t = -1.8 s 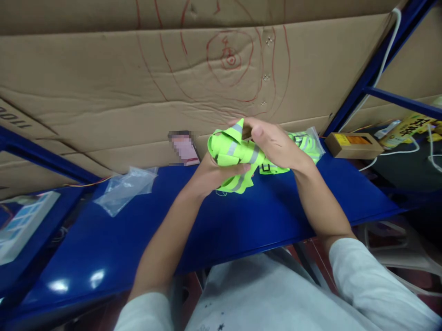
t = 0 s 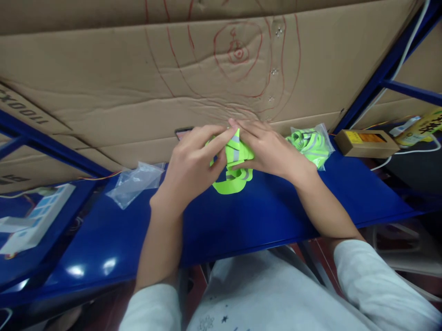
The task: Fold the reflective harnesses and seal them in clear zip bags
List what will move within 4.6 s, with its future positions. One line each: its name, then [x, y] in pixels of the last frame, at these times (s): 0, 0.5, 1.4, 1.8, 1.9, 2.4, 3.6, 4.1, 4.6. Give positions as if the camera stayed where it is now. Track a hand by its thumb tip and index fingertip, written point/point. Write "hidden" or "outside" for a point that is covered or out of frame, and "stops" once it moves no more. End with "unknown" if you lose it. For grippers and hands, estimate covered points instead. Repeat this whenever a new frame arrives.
neon green reflective harness: [233, 160] [231, 147] [231, 152] [227, 157] [228, 154] [241, 146] [229, 139] [226, 143] [226, 145]
left hand: [222, 150]/[239, 130] [222, 148]/[235, 141] [225, 155]/[229, 138] [211, 149]/[217, 158] [215, 153]/[220, 166] [240, 152]/[242, 117] [211, 132]/[206, 110] [217, 124]/[220, 110] [211, 124]/[220, 114]
right hand: [235, 168]/[223, 126] [237, 155]/[224, 114] [239, 150]/[221, 125] [233, 162]/[216, 128] [232, 159]/[216, 124] [246, 143]/[232, 91] [240, 145]/[231, 101] [235, 142]/[224, 102] [237, 145]/[224, 126]

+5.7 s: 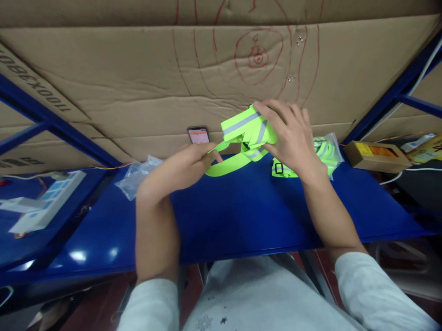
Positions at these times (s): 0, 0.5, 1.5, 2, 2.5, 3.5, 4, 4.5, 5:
neon green reflective harness: [246, 134] [260, 133] [267, 120] [256, 142] [254, 147] [258, 149] [253, 140] [239, 136] [239, 148]
left hand: [220, 153]/[223, 160] [239, 159]/[244, 161] [268, 156]/[254, 129] [263, 160]/[261, 154] [256, 178]/[253, 165] [260, 188]/[254, 179] [260, 154]/[255, 166] [248, 144]/[243, 158] [248, 161]/[252, 172]
right hand: [257, 138]/[254, 103] [264, 133]/[265, 98] [270, 128]/[269, 90] [261, 148]/[248, 137] [258, 146]/[252, 144] [260, 150]/[260, 154] [255, 128]/[247, 113] [247, 161]/[237, 109] [246, 155]/[234, 131]

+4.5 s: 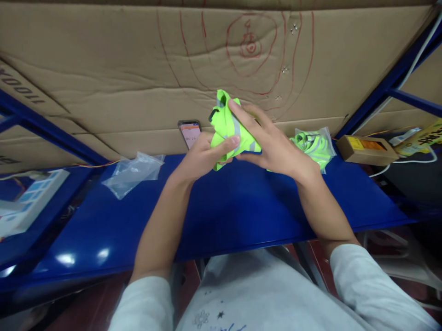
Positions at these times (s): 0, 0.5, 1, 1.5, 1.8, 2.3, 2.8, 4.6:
neon green reflective harness: [231, 130] [232, 142] [240, 113] [237, 123] [246, 131] [238, 133] [244, 140] [256, 172]
left hand: [241, 138]/[236, 153] [242, 156]/[245, 168] [240, 123]/[241, 133] [232, 122]/[240, 121] [234, 126]/[252, 122] [245, 145]/[236, 115] [242, 148]/[242, 120] [159, 176]/[152, 173]
right hand: [241, 156]/[228, 101] [239, 150]/[226, 125] [251, 115]/[245, 119] [240, 149]/[245, 89] [244, 145]/[245, 134] [242, 150]/[250, 153] [248, 142]/[243, 132] [251, 177]/[255, 157]

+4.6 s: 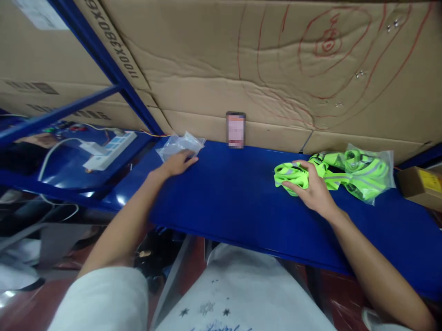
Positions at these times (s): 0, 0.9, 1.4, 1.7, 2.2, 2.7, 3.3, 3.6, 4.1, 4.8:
neon green reflective harness: [291, 177] [275, 201] [269, 223] [272, 213] [277, 217] [277, 224] [280, 206] [278, 202] [274, 203] [273, 202]
clear zip bag with red seal line: [175, 148] [196, 177] [253, 185] [254, 181] [249, 188] [238, 192] [240, 189] [237, 185] [240, 193] [242, 198]
clear zip bag: [192, 143] [221, 172] [213, 173] stops
left hand: [199, 154]/[193, 150] [211, 184]/[211, 186] [264, 200]/[259, 201] [265, 190]/[262, 193] [254, 227]/[274, 189] [251, 230]/[272, 194] [263, 226]/[272, 186] [269, 215]/[270, 178] [265, 213]/[272, 181] [268, 223]/[270, 184]
right hand: [285, 181]/[294, 161] [272, 196]/[270, 186] [271, 237]/[260, 212] [274, 224]/[265, 200] [274, 230]/[264, 204] [276, 234]/[265, 214] [275, 209]/[272, 195] [273, 199]/[274, 190] [269, 206]/[270, 192] [267, 199]/[273, 187]

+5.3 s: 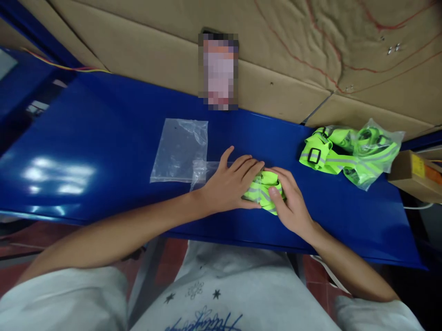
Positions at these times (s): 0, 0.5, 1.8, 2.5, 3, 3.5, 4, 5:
neon green reflective harness: [262, 189] [262, 195] [254, 198] [220, 187] [236, 187] [252, 209] [256, 213] [248, 209]
clear zip bag with red seal line: [227, 182] [229, 187] [222, 187] [229, 188] [241, 186] [253, 205] [258, 210] [251, 202]
left hand: [263, 206]/[264, 164] [258, 212]/[263, 169] [258, 204]/[264, 172] [264, 206]/[270, 178] [267, 207]/[268, 175] [256, 203]/[260, 198] [249, 203]/[249, 198] [256, 179]/[259, 177]
right hand: [270, 188]/[266, 172] [271, 184]/[264, 183] [263, 189]/[255, 185] [259, 214]/[258, 215] [259, 232]/[248, 214] [275, 207]/[263, 204] [288, 204]/[286, 209] [274, 208]/[266, 206]

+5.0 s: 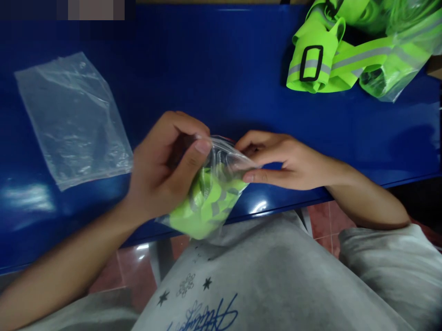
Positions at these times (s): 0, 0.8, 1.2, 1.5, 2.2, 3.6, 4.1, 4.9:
neon green reflective harness: [204, 202] [224, 186] [222, 173] [221, 172] [230, 180] [238, 202] [243, 210] [245, 211]
clear zip bag with red seal line: [207, 188] [223, 172] [219, 159] [218, 158] [230, 170] [239, 194] [243, 201] [243, 202]
left hand: [207, 148]/[210, 143] [213, 152]/[207, 114] [195, 129]/[199, 123] [195, 131]/[199, 120] [210, 141]/[213, 138] [235, 162]/[239, 159] [243, 170]/[246, 168] [240, 169]/[251, 169]
right hand: [247, 186]/[238, 183] [261, 152]/[256, 120] [261, 122]/[267, 130] [263, 118]/[274, 122] [255, 126]/[263, 132] [250, 159]/[250, 161] [247, 164]/[247, 165] [241, 163]/[243, 164]

